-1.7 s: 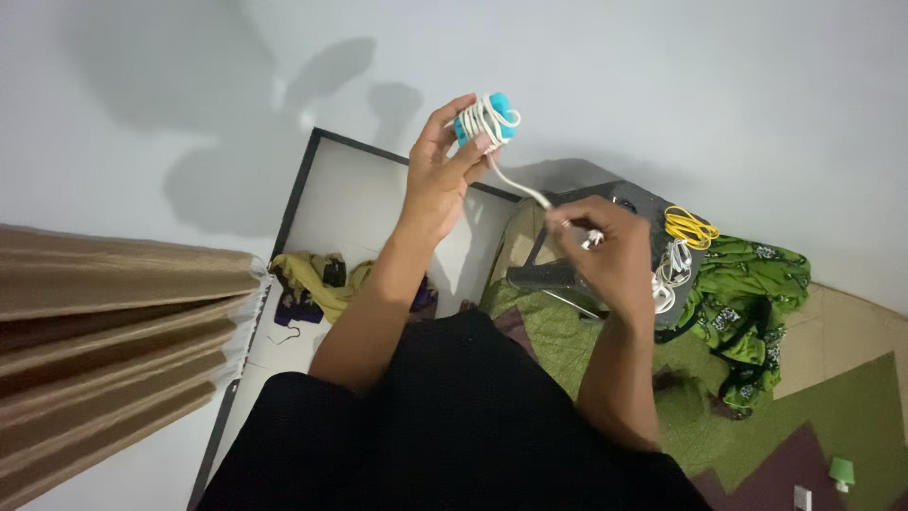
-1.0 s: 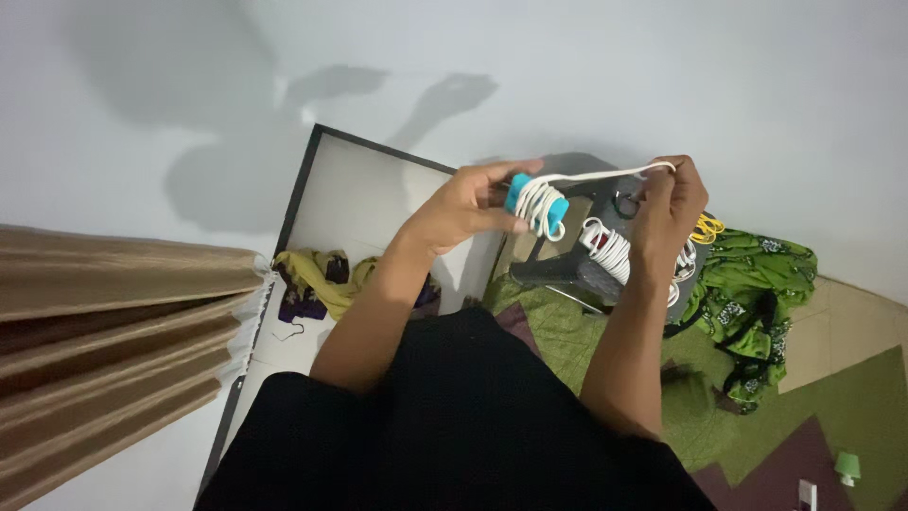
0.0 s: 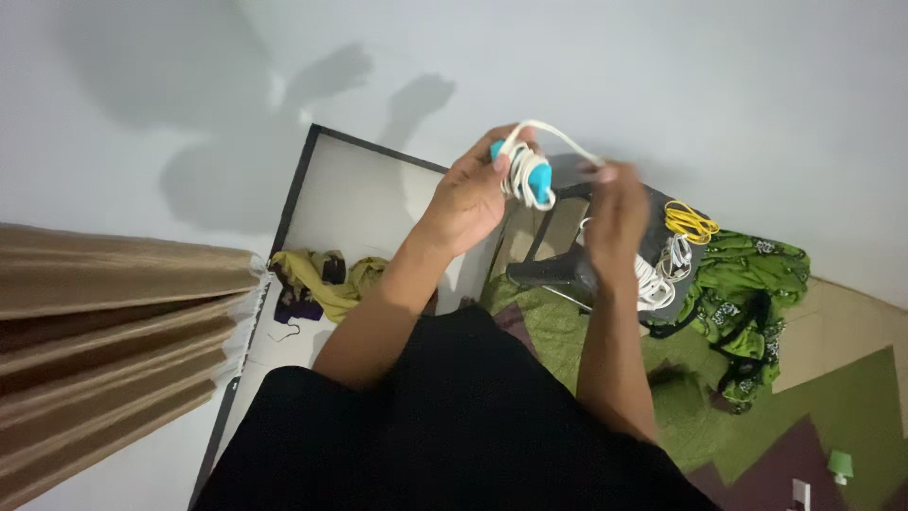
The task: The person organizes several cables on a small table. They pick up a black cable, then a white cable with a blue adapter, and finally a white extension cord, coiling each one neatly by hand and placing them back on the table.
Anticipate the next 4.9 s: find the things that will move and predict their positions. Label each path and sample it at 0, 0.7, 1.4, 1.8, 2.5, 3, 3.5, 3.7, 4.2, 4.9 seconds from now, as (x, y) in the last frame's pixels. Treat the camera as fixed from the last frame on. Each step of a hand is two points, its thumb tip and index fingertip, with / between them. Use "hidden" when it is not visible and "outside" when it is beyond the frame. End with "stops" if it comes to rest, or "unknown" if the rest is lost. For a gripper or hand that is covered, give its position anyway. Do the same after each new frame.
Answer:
blue power strip with white cord: (524, 172) (516, 149) (524, 170) (511, 158) (495, 150) (529, 151) (505, 161) (522, 177) (529, 211) (486, 136)
left hand: (502, 161)/(530, 136) (512, 157)/(513, 125) (507, 167)/(527, 150) (489, 151)/(501, 126) (487, 147)/(490, 124) (522, 158)/(527, 121) (483, 159)/(511, 129) (502, 176)/(532, 149) (517, 172)/(551, 146) (487, 127)/(478, 83)
right hand: (612, 174)/(588, 178) (517, 227)/(517, 205) (542, 194)/(558, 169) (556, 208)/(565, 194) (691, 245)/(675, 268) (537, 224)/(536, 190) (570, 183)/(563, 183) (600, 165)/(594, 157) (642, 143)/(627, 147) (524, 220)/(515, 220)

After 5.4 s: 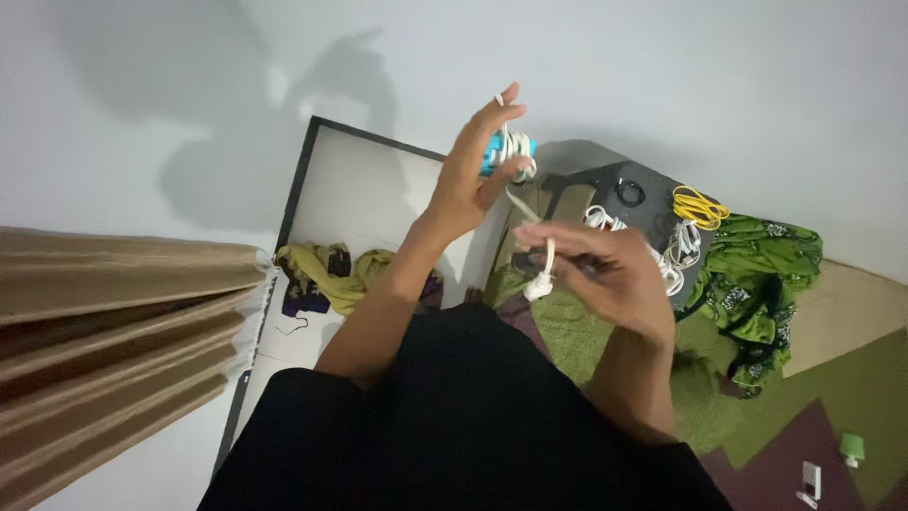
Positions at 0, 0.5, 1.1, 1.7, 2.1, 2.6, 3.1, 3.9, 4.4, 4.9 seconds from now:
blue power strip with white cord: (509, 153) (521, 174) (520, 192) (524, 206) (517, 179) (522, 172) (502, 193) (486, 200) (502, 189) (504, 183)
left hand: (526, 163)/(519, 110) (538, 189)/(524, 105) (551, 224)/(546, 135) (525, 220)/(541, 172) (527, 199)/(532, 157) (515, 176)/(532, 148) (500, 207)/(515, 159) (458, 198)/(503, 160) (490, 217)/(513, 147) (501, 228)/(516, 140)
right hand: (556, 267)/(540, 234) (617, 164)/(605, 162) (554, 181)/(553, 173) (604, 172)/(593, 151) (595, 209)/(569, 211) (528, 215)/(559, 158) (569, 188)/(563, 160) (580, 173)/(569, 168) (602, 182)/(581, 164) (529, 212)/(563, 158)

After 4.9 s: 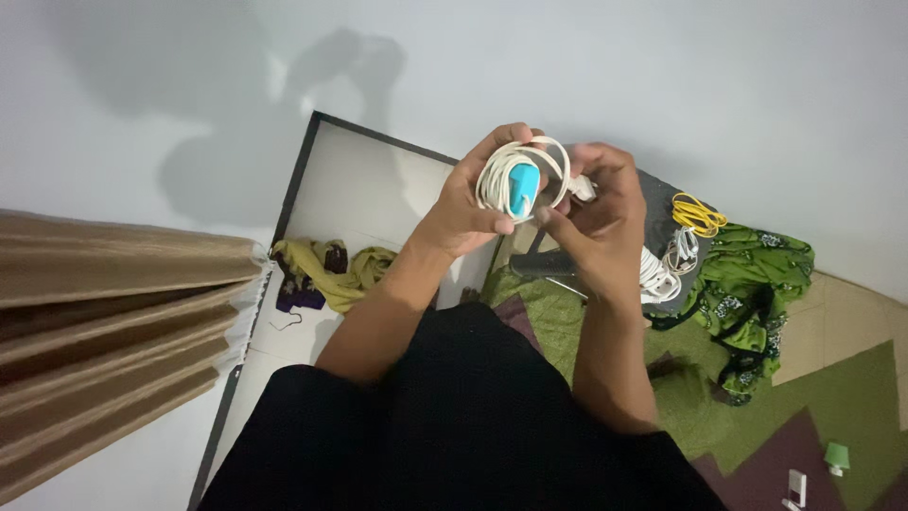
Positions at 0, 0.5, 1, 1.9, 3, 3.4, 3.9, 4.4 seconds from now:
blue power strip with white cord: (514, 183) (493, 164) (477, 147) (489, 152) (519, 163) (492, 140) (510, 146) (529, 167)
left hand: (510, 228)/(527, 140) (489, 193)/(515, 133) (441, 140)/(499, 129) (502, 155)/(510, 147) (538, 172)/(536, 145) (518, 143)/(503, 124) (494, 121)/(506, 116) (519, 165)/(531, 137)
right hand: (537, 213)/(574, 159) (549, 192)/(593, 142) (643, 178)/(653, 173) (669, 176)/(679, 174) (664, 188)/(684, 192) (573, 230)/(582, 216) (551, 211)/(547, 203) (606, 161)/(617, 157)

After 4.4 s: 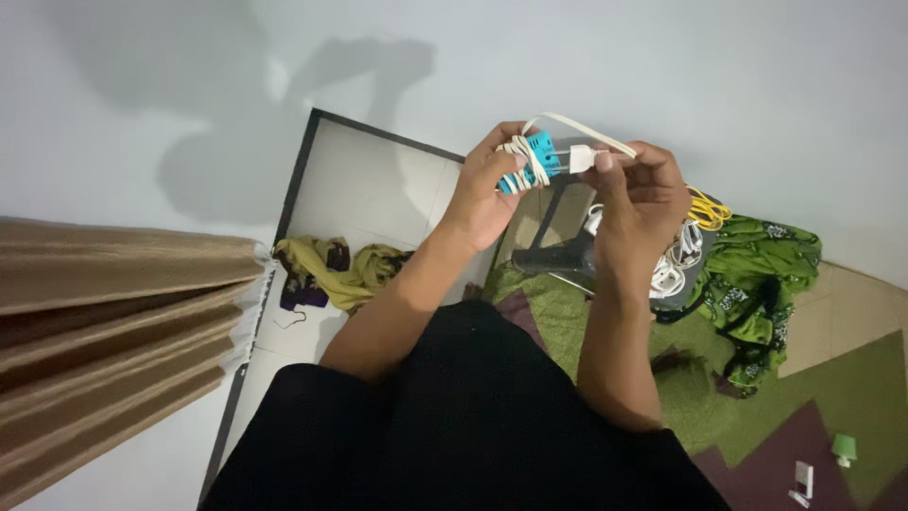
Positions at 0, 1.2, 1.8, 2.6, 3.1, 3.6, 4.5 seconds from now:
blue power strip with white cord: (528, 162) (530, 170) (523, 172) (521, 176) (524, 179) (527, 178) (526, 190)
left hand: (518, 160)/(530, 132) (538, 176)/(546, 154) (526, 175)/(540, 154) (522, 164)/(540, 152) (531, 169)/(536, 160) (528, 163)/(540, 157) (531, 189)/(539, 168)
right hand: (606, 155)/(617, 151) (598, 163)/(596, 158) (582, 172)/(583, 166) (576, 181)/(577, 178) (577, 179)/(574, 172) (563, 178)/(563, 166) (554, 187)/(553, 179)

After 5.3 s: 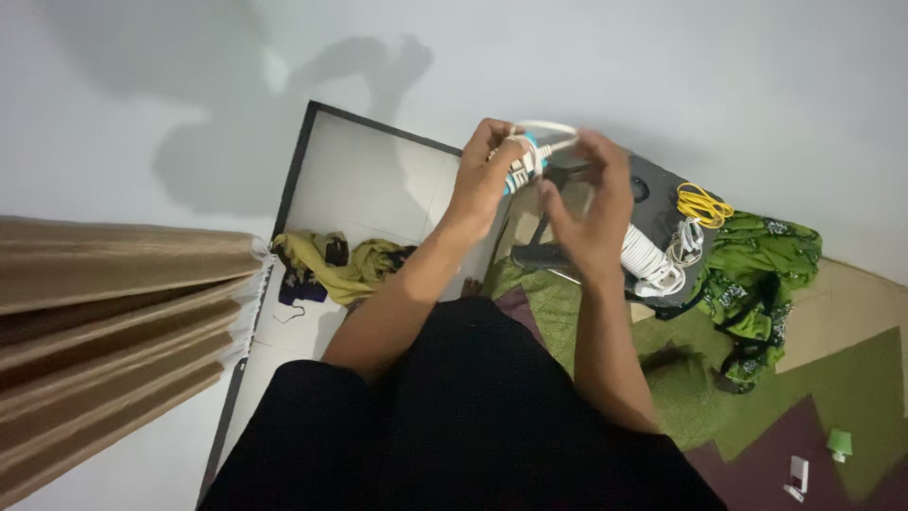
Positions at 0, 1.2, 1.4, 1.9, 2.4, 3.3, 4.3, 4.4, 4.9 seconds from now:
blue power strip with white cord: (521, 162) (541, 160) (533, 157) (513, 137) (491, 126) (487, 134) (538, 153) (531, 156) (510, 161)
left hand: (522, 144)/(522, 136) (533, 150)/(546, 127) (518, 137)/(530, 117) (528, 136)/(511, 96) (497, 112)/(492, 81) (472, 114)/(489, 97) (514, 143)/(548, 122) (510, 140)/(545, 121) (509, 152)/(529, 132)
right hand: (545, 184)/(575, 141) (543, 183)/(542, 180) (532, 195)/(531, 195) (523, 194)/(552, 175) (547, 209)/(545, 191) (570, 200)/(578, 180) (570, 191)/(579, 165) (571, 193)/(581, 162) (560, 186)/(606, 167)

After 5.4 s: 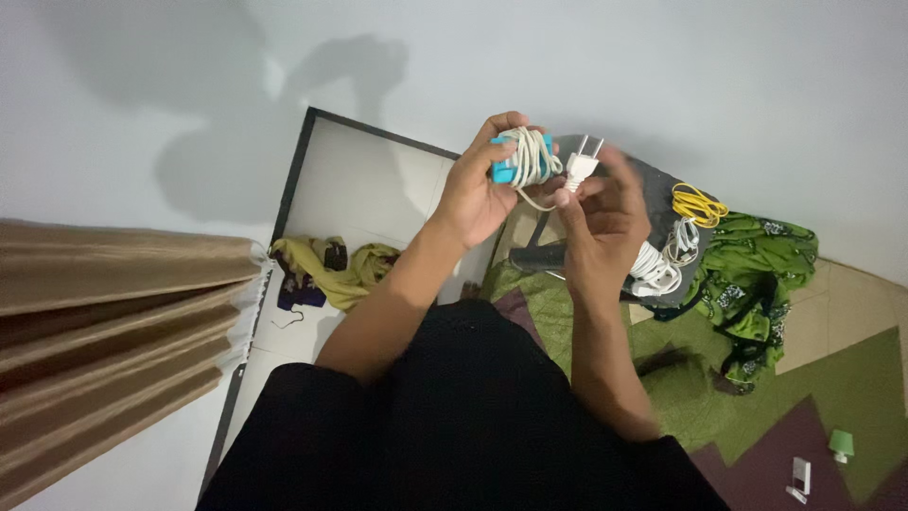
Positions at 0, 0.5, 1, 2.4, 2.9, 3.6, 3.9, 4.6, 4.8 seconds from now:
blue power strip with white cord: (524, 158) (528, 159) (525, 161) (540, 162) (550, 158) (545, 178) (540, 198) (536, 194) (535, 189)
left hand: (511, 144)/(521, 122) (514, 163)/(527, 125) (510, 162)/(527, 129) (543, 154)/(555, 146) (532, 159)/(535, 133) (559, 187)/(563, 147) (553, 207)/(555, 146) (551, 196)/(558, 169) (556, 218)/(558, 171)
right hand: (559, 196)/(603, 150) (554, 190)/(559, 162) (547, 191)/(555, 171) (556, 184)/(568, 179) (540, 184)/(560, 179) (576, 176)/(585, 158) (559, 194)/(563, 177) (623, 160)/(616, 159) (592, 170)/(623, 144)

